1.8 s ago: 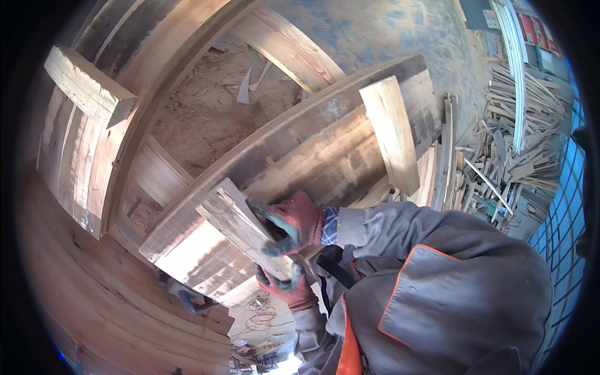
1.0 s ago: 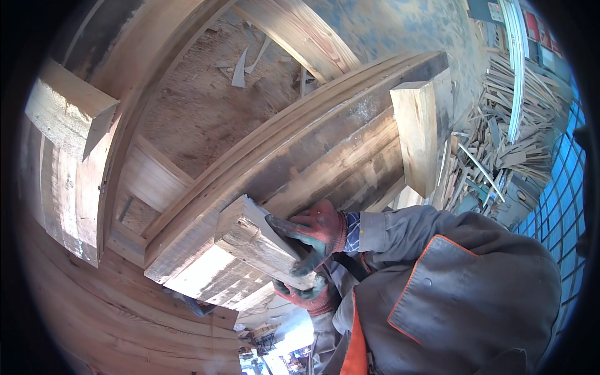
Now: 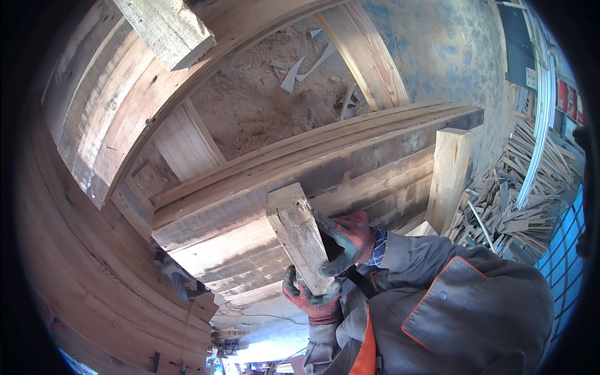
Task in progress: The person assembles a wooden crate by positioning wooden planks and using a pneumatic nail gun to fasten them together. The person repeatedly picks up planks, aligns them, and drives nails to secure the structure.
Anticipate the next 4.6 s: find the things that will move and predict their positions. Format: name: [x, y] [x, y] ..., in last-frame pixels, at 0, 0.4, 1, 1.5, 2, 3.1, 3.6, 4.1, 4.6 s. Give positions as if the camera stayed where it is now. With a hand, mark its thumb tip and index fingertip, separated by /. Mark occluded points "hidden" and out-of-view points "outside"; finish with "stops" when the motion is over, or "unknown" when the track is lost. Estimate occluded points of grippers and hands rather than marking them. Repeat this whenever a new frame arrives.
rough pale wooden block with nail holes: [300, 238] [300, 238] [297, 232] [308, 208] stops
gray pneumatic nail gun: hidden hidden hidden [222, 282] [222, 282] [222, 282] [218, 276] [225, 288] [261, 337]
left hand: [344, 290]/[298, 280] [343, 287]/[300, 280] [341, 282]/[299, 272] [320, 289]/[279, 289] [253, 293]/[246, 291] [252, 295]/[246, 293] [225, 272]/[223, 270] [235, 290]/[236, 289] [269, 335]/[263, 333]
right hand: [325, 273]/[315, 219] [329, 273]/[316, 220] [318, 267]/[310, 215] [328, 222]/[327, 179] [397, 176]/[382, 153] [402, 262]/[404, 251] [386, 290]/[395, 281] [373, 286]/[380, 278] [367, 274]/[380, 252]

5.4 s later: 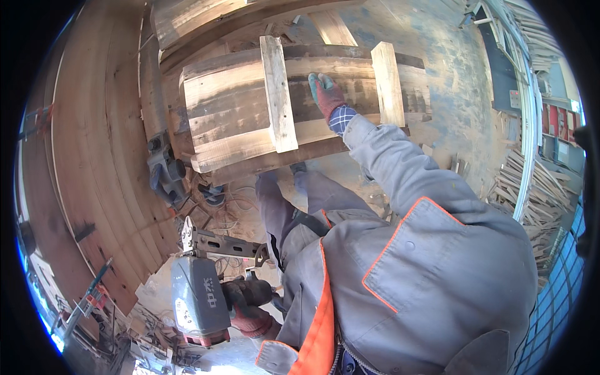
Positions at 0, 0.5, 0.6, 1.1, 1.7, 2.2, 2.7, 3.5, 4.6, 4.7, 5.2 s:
gray pneumatic nail gun: [208, 286] [157, 212] [154, 200] [161, 167] [197, 85] [216, 69] [223, 66] [221, 64] [201, 193] [202, 190] [188, 128]
left hand: [237, 288]/[232, 289] [181, 224]/[180, 227] [180, 216]/[179, 219] [176, 189]/[182, 192] [205, 105]/[208, 107] [227, 86]/[229, 87] [231, 82]/[236, 81] [232, 78]/[238, 80] [221, 211]/[221, 214] [223, 211]/[223, 215] [200, 156]/[202, 164]
right hand: [316, 78]/[316, 74] [282, 81]/[310, 64] [274, 83]/[307, 64] [270, 93]/[296, 71] [272, 96]/[298, 74] [267, 88]/[295, 71] [268, 91]/[295, 70] [267, 88]/[293, 71] [298, 77]/[318, 61] [302, 74]/[317, 56] [301, 81]/[312, 61]

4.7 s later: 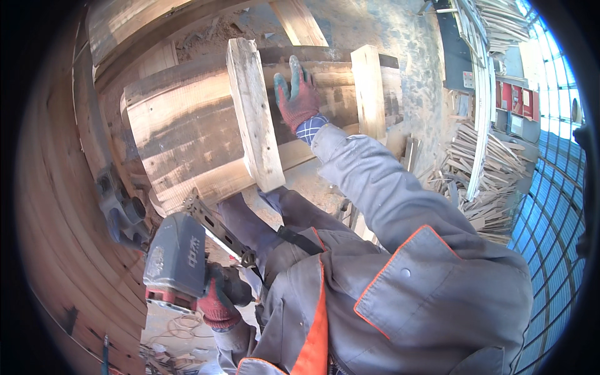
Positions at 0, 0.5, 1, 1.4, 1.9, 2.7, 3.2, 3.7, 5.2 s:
gray pneumatic nail gun: [187, 258] [150, 200] [148, 168] [152, 180] [220, 285] [247, 267] [243, 261] [243, 259] [215, 231]
left hand: [215, 270]/[215, 271] [176, 223]/[178, 227] [170, 192]/[175, 205] [178, 200]/[182, 208] [249, 285]/[249, 288] [271, 267]/[265, 263] [266, 262]/[263, 258] [266, 260]/[265, 257] [229, 239]/[232, 231]
right hand: [277, 85]/[295, 61] [273, 92]/[287, 66] [274, 101]/[284, 74] [271, 94]/[285, 70] [276, 80]/[288, 59] [268, 144]/[270, 137] [267, 154]/[269, 140] [269, 146]/[267, 139] [264, 143]/[263, 138]

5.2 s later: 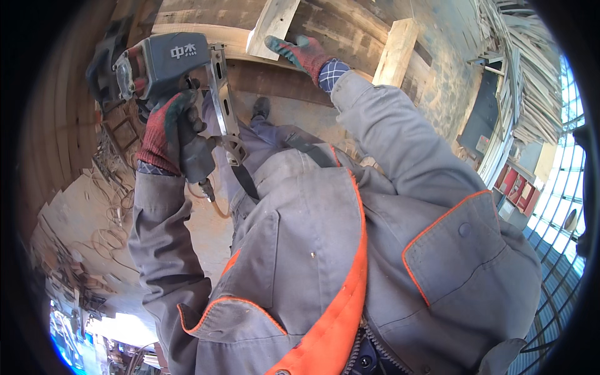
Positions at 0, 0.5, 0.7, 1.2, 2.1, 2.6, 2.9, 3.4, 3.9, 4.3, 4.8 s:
gray pneumatic nail gun: [178, 80] [195, 70] [195, 69] [197, 65] [193, 45] [213, 19] [212, 23] [193, 13] outside outside outside
left hand: [186, 95]/[195, 93] [199, 87]/[207, 88] [200, 86]/[206, 89] [198, 85]/[207, 87] [197, 64]/[205, 67] [215, 37]/[216, 44] [211, 40]/[220, 46] [194, 27]/[210, 30] [213, 11]/[227, 19] [215, 11]/[226, 18] outside
right hand: [279, 39]/[279, 41] [283, 50]/[285, 49] [285, 53]/[283, 49] [283, 55]/[282, 52] [287, 63]/[288, 55] [286, 73]/[287, 58] [286, 73]/[285, 57] [287, 75]/[288, 58] [293, 80]/[290, 61] [297, 71]/[292, 61] [294, 77]/[290, 62]

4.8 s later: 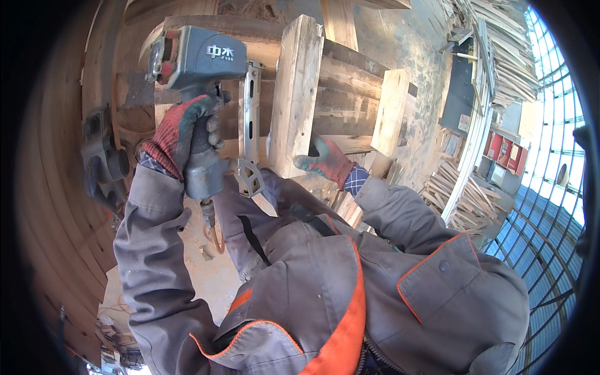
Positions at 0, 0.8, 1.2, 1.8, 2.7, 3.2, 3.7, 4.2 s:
gray pneumatic nail gun: [204, 78] [220, 65] [209, 81] [400, 148] [353, 68] [352, 63] [355, 78] [340, 82]
left hand: [210, 98]/[225, 102] [226, 82]/[241, 90] [231, 100]/[232, 106] [350, 129]/[330, 88] [267, 97]/[247, 81] [270, 98]/[247, 80] [269, 92]/[244, 76] [264, 91]/[238, 76]
right hand: [306, 157]/[298, 140] [306, 149]/[298, 136] [293, 158]/[291, 138] [393, 154]/[388, 151] [343, 79]/[345, 89] [345, 75]/[343, 84] [348, 87]/[346, 95] [332, 102]/[332, 110]

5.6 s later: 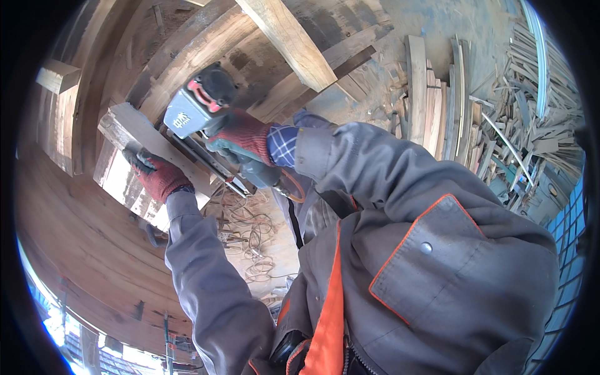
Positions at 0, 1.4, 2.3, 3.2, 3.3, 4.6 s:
gray pneumatic nail gun: [200, 115] [233, 143] [230, 146] [451, 98] [450, 88] [456, 108]
left hand: [147, 154]/[133, 160] [143, 155]/[133, 163] [144, 151]/[132, 157] [176, 127]/[146, 131] [211, 96]/[191, 90] [235, 27]/[230, 29]
right hand: [208, 147]/[209, 148] [244, 169]/[239, 158] [245, 174]/[239, 158] [442, 107]/[429, 96] [442, 95]/[427, 85] [453, 112]/[440, 106]

